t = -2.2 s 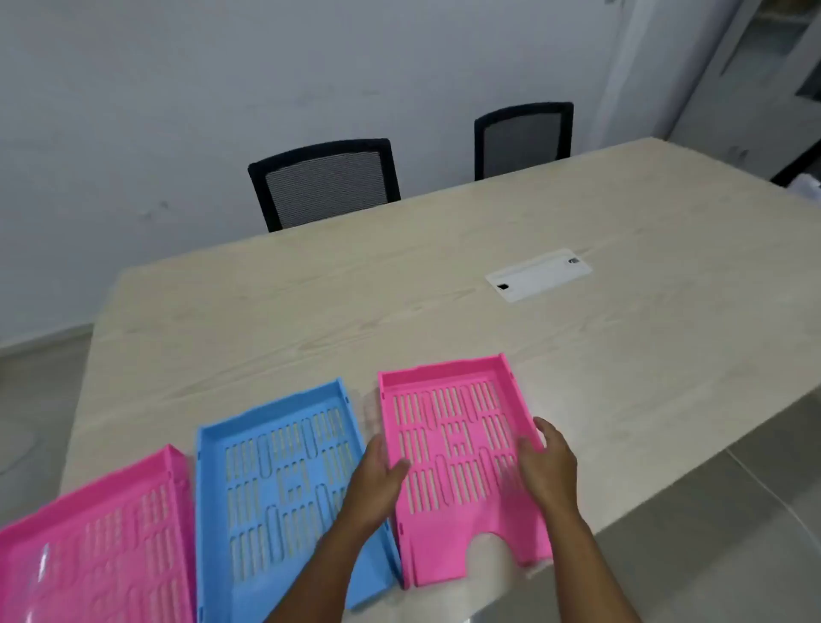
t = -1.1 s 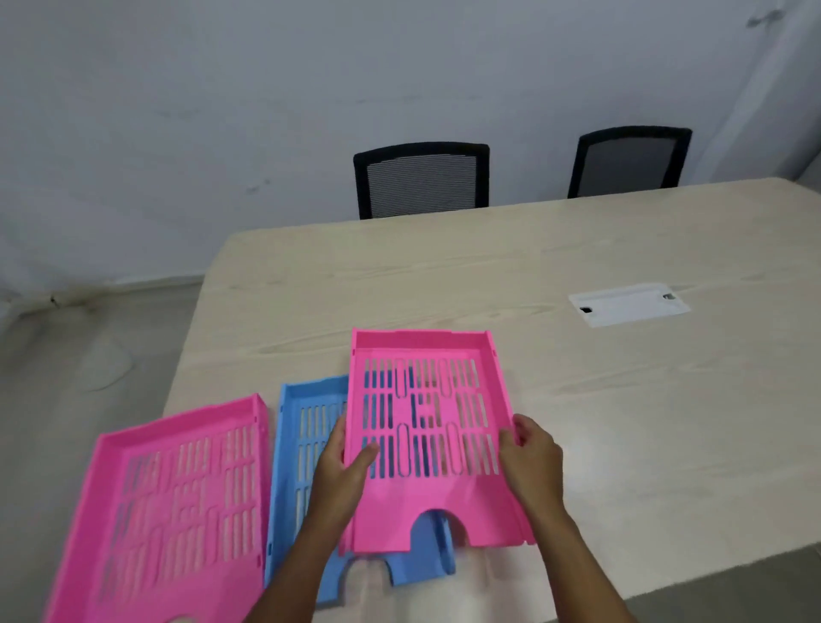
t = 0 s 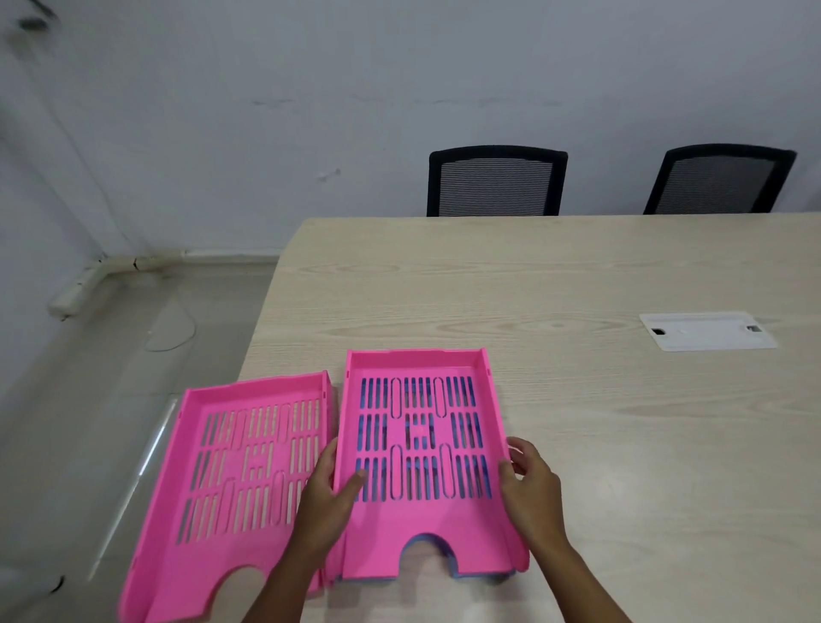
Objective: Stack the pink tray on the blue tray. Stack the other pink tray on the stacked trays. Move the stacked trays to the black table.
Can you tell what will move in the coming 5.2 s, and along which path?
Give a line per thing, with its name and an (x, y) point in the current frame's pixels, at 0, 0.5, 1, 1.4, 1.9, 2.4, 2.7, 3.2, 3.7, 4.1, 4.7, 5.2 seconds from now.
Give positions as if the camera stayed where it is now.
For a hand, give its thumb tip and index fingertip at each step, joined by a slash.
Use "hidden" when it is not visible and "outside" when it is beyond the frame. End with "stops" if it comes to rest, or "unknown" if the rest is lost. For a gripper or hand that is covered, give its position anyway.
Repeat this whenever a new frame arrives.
pink slotted plastic tray: (422, 452) (440, 447) (441, 452) (441, 452) (441, 452) (441, 452) (441, 452) (441, 452) (441, 452) (444, 450) (444, 455) (435, 472)
blue slotted plastic tray: (422, 468) (422, 468) (422, 468) (422, 468) (422, 468) (422, 468) (422, 468) (422, 468) (422, 468) (444, 464) (447, 468) (440, 487)
pink slotted plastic tray: (249, 480) (249, 480) (249, 480) (249, 480) (252, 484) (259, 436) (359, 417) (444, 432) (441, 428) (442, 429) (441, 435) (429, 453)
left hand: (366, 470)/(340, 432) (385, 463)/(359, 430) (309, 466)/(294, 435) (187, 504)/(172, 479) (159, 542)/(155, 530) (159, 499)/(134, 498) (268, 452)/(253, 463) (366, 451)/(354, 462) (364, 454)/(358, 449) (376, 429)/(371, 423) (385, 454)/(386, 451) (381, 495)/(378, 480)
right hand: (508, 460)/(499, 442) (527, 457)/(518, 440) (436, 432)/(438, 405) (298, 459)/(305, 424) (289, 485)/(320, 451) (334, 425)/(340, 388) (443, 415)/(446, 387) (534, 432)/(538, 412) (532, 428)/(531, 409) (531, 427)/(513, 428) (530, 434)/(498, 446) (511, 448)/(481, 457)

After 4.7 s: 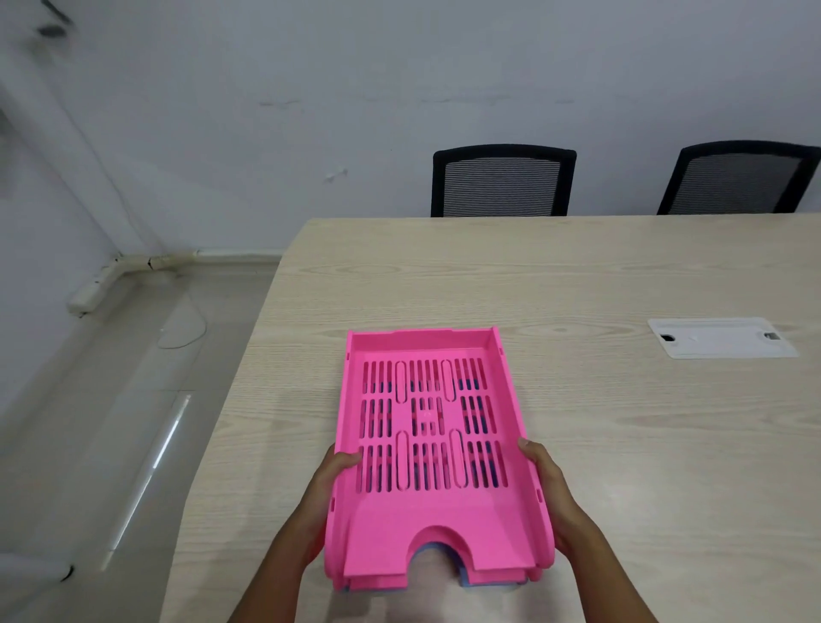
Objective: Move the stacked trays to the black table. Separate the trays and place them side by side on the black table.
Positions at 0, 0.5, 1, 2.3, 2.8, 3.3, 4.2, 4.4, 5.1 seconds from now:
pink slotted plastic tray: (432, 462) (422, 480) (313, 523) outside outside outside outside stops
blue slotted plastic tray: (432, 477) (424, 494) (323, 533) outside outside outside outside stops
pink slotted plastic tray: (430, 442) (418, 461) (302, 508) outside outside outside outside outside outside
left hand: (366, 462)/(372, 457) (359, 504)/(361, 487) (218, 595)/(232, 560) outside outside outside outside outside outside
right hand: (518, 445)/(486, 455) (497, 459)/(470, 466) (372, 475)/(367, 491) outside outside outside outside outside outside

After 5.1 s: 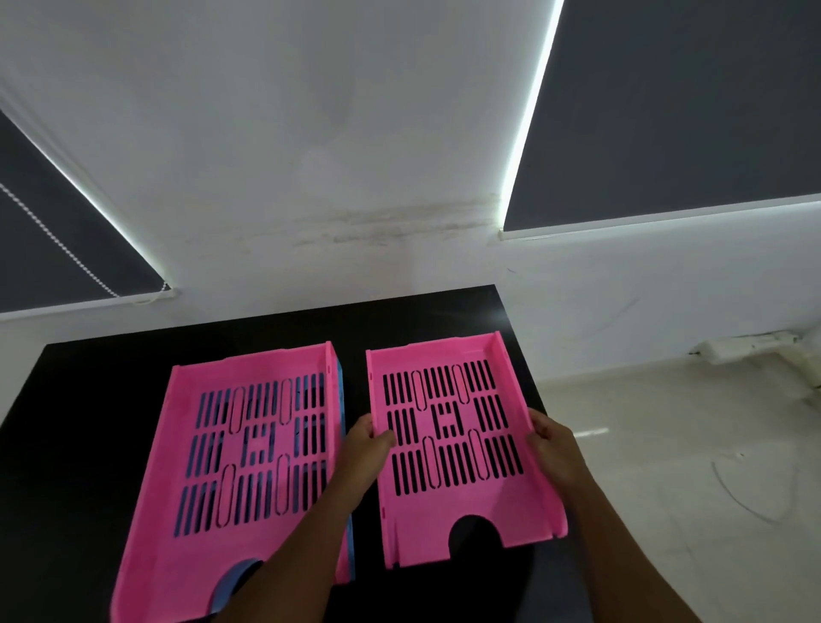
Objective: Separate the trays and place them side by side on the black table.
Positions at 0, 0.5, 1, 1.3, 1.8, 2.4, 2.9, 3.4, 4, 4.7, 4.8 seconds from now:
pink slotted plastic tray: (251, 465) (251, 465) (247, 471) (231, 473) (28, 498) (15, 537) (22, 537) (18, 535) (59, 516) (79, 500) (82, 496)
blue slotted plastic tray: (259, 477) (259, 477) (259, 477) (259, 477) (259, 477) (259, 477) (259, 477) (259, 477) (261, 475) (270, 466) (270, 462)
pink slotted plastic tray: (452, 439) (449, 437) (449, 437) (449, 437) (449, 437) (449, 437) (449, 437) (449, 437) (439, 440) (432, 432) (433, 430)
left hand: (394, 442)/(398, 427) (349, 420)/(338, 384) (152, 467)/(128, 436) (137, 491)/(151, 465) outside outside outside (65, 506)/(50, 475) (169, 514)/(144, 467) (178, 508)/(160, 462) (180, 504)/(162, 459)
right hand: (525, 426)/(507, 421) (498, 397)/(496, 378) (323, 443)/(336, 417) (299, 455)/(285, 446) (101, 483)/(75, 467) (84, 530)/(82, 497) (107, 523)/(103, 499) (242, 459)/(239, 454) (323, 477)/(362, 446) (338, 475)/(344, 467) (340, 470)/(347, 459)

